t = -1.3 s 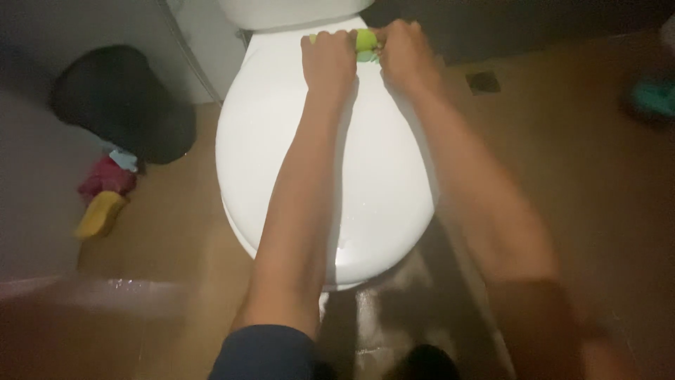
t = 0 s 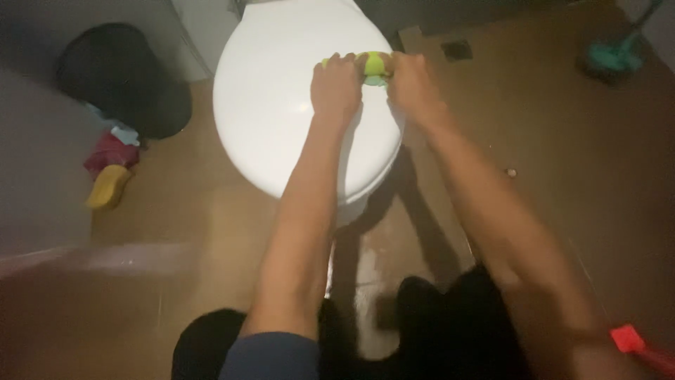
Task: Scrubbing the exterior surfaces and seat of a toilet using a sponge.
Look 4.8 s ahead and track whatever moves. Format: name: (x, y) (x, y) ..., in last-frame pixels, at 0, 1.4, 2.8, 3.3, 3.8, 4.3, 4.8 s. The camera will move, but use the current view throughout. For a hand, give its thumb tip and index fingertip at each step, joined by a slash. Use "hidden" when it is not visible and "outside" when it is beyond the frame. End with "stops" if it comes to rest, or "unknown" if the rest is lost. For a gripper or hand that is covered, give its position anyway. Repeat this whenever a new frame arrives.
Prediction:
green sponge: (371, 66) (351, 73) (310, 140) (325, 96) (328, 156) (318, 84) (341, 145)
left hand: (352, 75)/(363, 54) (339, 87)/(343, 68) (295, 159)/(300, 137) (306, 111)/(313, 94) (308, 173)/(314, 148) (304, 102)/(309, 75) (320, 163)/(328, 132)
right hand: (397, 74)/(387, 61) (375, 85)/(373, 80) (335, 149)/(322, 129) (340, 108)/(333, 94) (352, 167)/(348, 150) (340, 92)/(335, 80) (366, 154)/(359, 137)

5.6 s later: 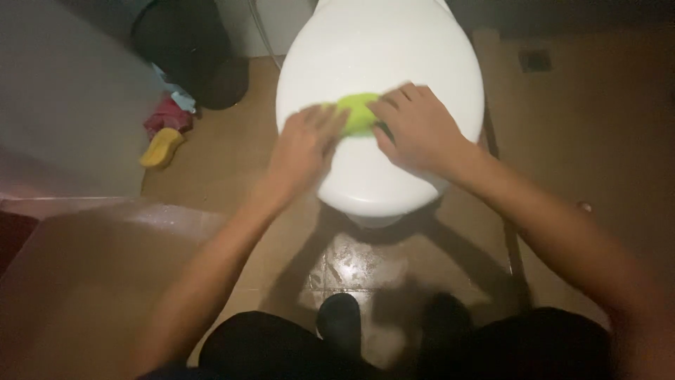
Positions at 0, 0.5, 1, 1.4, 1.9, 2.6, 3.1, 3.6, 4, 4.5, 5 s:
green sponge: (358, 114) (429, 134) (393, 144) (412, 148) (401, 67) (389, 25) (390, 106) (389, 150) (383, 123) (379, 167) (356, 111)
left hand: (333, 141)/(346, 110) (407, 164)/(424, 132) (372, 169)/(385, 141) (390, 175)/(404, 145) (378, 84)/(389, 61) (358, 46)/(370, 17) (363, 121)/(371, 95) (379, 176)/(376, 142) (367, 146)/(378, 112) (359, 188)/(365, 160) (333, 134)/(316, 99)
right hand: (378, 131)/(373, 104) (443, 154)/(447, 124) (409, 169)/(411, 143) (425, 170)/(434, 145) (418, 77)/(420, 61) (406, 40)/(407, 24) (410, 127)/(412, 106) (404, 169)/(418, 139) (387, 142)/(398, 115) (400, 184)/(396, 153) (391, 124)/(398, 91)

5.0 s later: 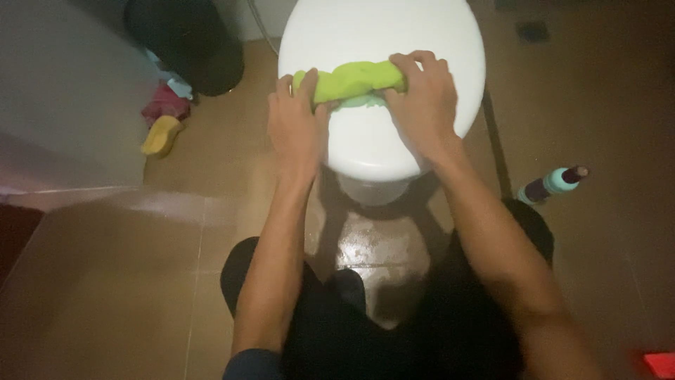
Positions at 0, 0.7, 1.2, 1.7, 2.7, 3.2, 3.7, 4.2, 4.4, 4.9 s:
green sponge: (352, 82) (368, 148) (342, 75) (364, 134) (359, 109) (361, 107) (368, 103) (414, 192) (436, 231) (426, 232)
left hand: (331, 107)/(313, 72) (330, 177)/(329, 144) (326, 113)/(331, 76) (333, 154)/(340, 129) (344, 128)/(351, 91) (349, 126)/(352, 99) (388, 127)/(354, 71) (409, 194)/(414, 172) (422, 217)/(439, 204) (415, 247)/(429, 204)
right hand: (387, 94)/(393, 61) (406, 161)/(400, 127) (378, 94)/(375, 65) (390, 142)/(393, 123) (371, 129)/(371, 93) (375, 121)/(367, 99) (384, 116)/(374, 67) (449, 155)/(425, 167) (427, 211)/(417, 219) (424, 255)/(426, 250)

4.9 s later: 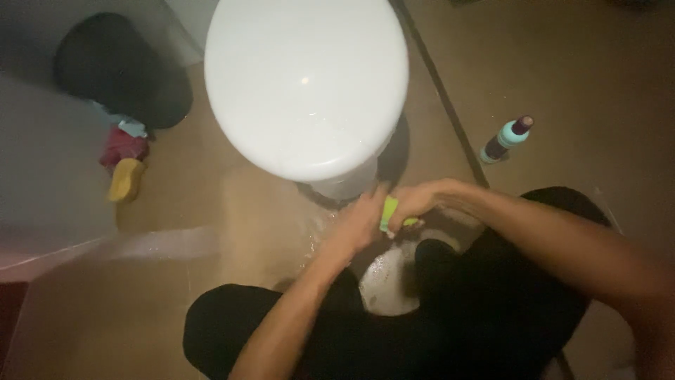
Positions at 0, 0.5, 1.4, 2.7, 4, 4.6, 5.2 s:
green sponge: (391, 213) (368, 217) (365, 213) (367, 222) (321, 51) (280, 49) (299, 66)
left hand: (384, 229)/(387, 185) (361, 216)/(358, 210) (359, 213)/(360, 195) (365, 209)/(362, 205) (293, 96)/(275, 62) (286, 78)/(281, 40) (292, 90)/(296, 64)
right hand: (395, 235)/(397, 230) (371, 238)/(373, 234) (367, 225)/(370, 234) (374, 230)/(379, 235) (329, 9)/(327, 29) (301, 55)/(287, 36) (316, 79)/(315, 65)

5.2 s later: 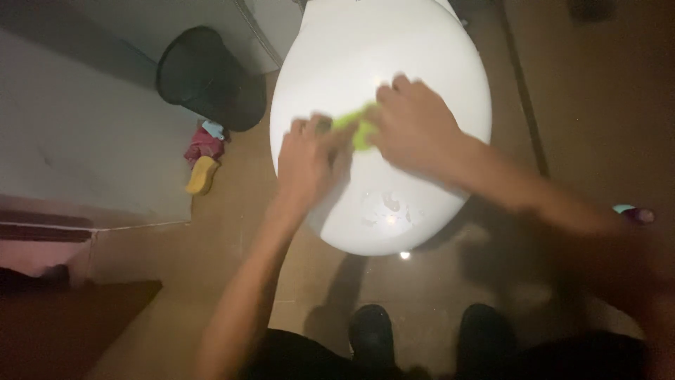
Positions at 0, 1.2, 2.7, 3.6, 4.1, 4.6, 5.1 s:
green sponge: (356, 128) (362, 203) (322, 71) (325, 45) (326, 45) (326, 56) (347, 194)
left hand: (345, 153)/(354, 126) (352, 215)/(370, 190) (320, 87)/(329, 61) (321, 57)/(329, 39) (319, 58)/(330, 39) (320, 72)/(329, 49) (334, 217)/(349, 185)
right hand: (373, 143)/(375, 126) (378, 210)/(376, 188) (346, 72)/(342, 58) (343, 46)/(338, 29) (348, 53)/(341, 32) (352, 65)/(343, 45) (370, 206)/(371, 176)

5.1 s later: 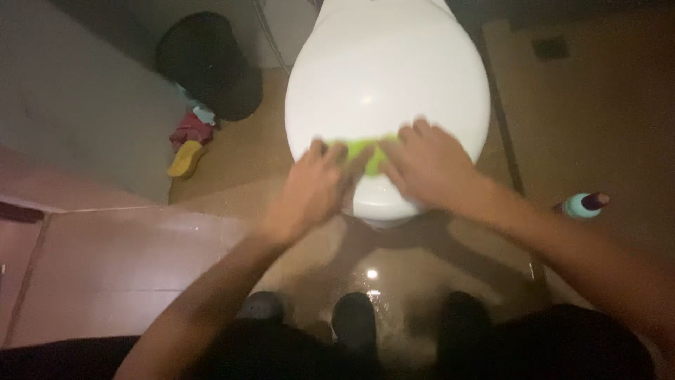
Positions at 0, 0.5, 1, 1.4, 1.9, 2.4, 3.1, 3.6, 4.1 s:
green sponge: (365, 155) (347, 69) (350, 44) stops
left hand: (350, 176)/(369, 145) (338, 84)/(345, 63) (340, 53)/(339, 49) (338, 51)/(335, 51) (341, 63)/(337, 51) (339, 65)/(336, 53) (335, 58)/(335, 53) stops
right hand: (386, 167)/(387, 142) (371, 71)/(361, 56) (374, 56)/(359, 33) stops

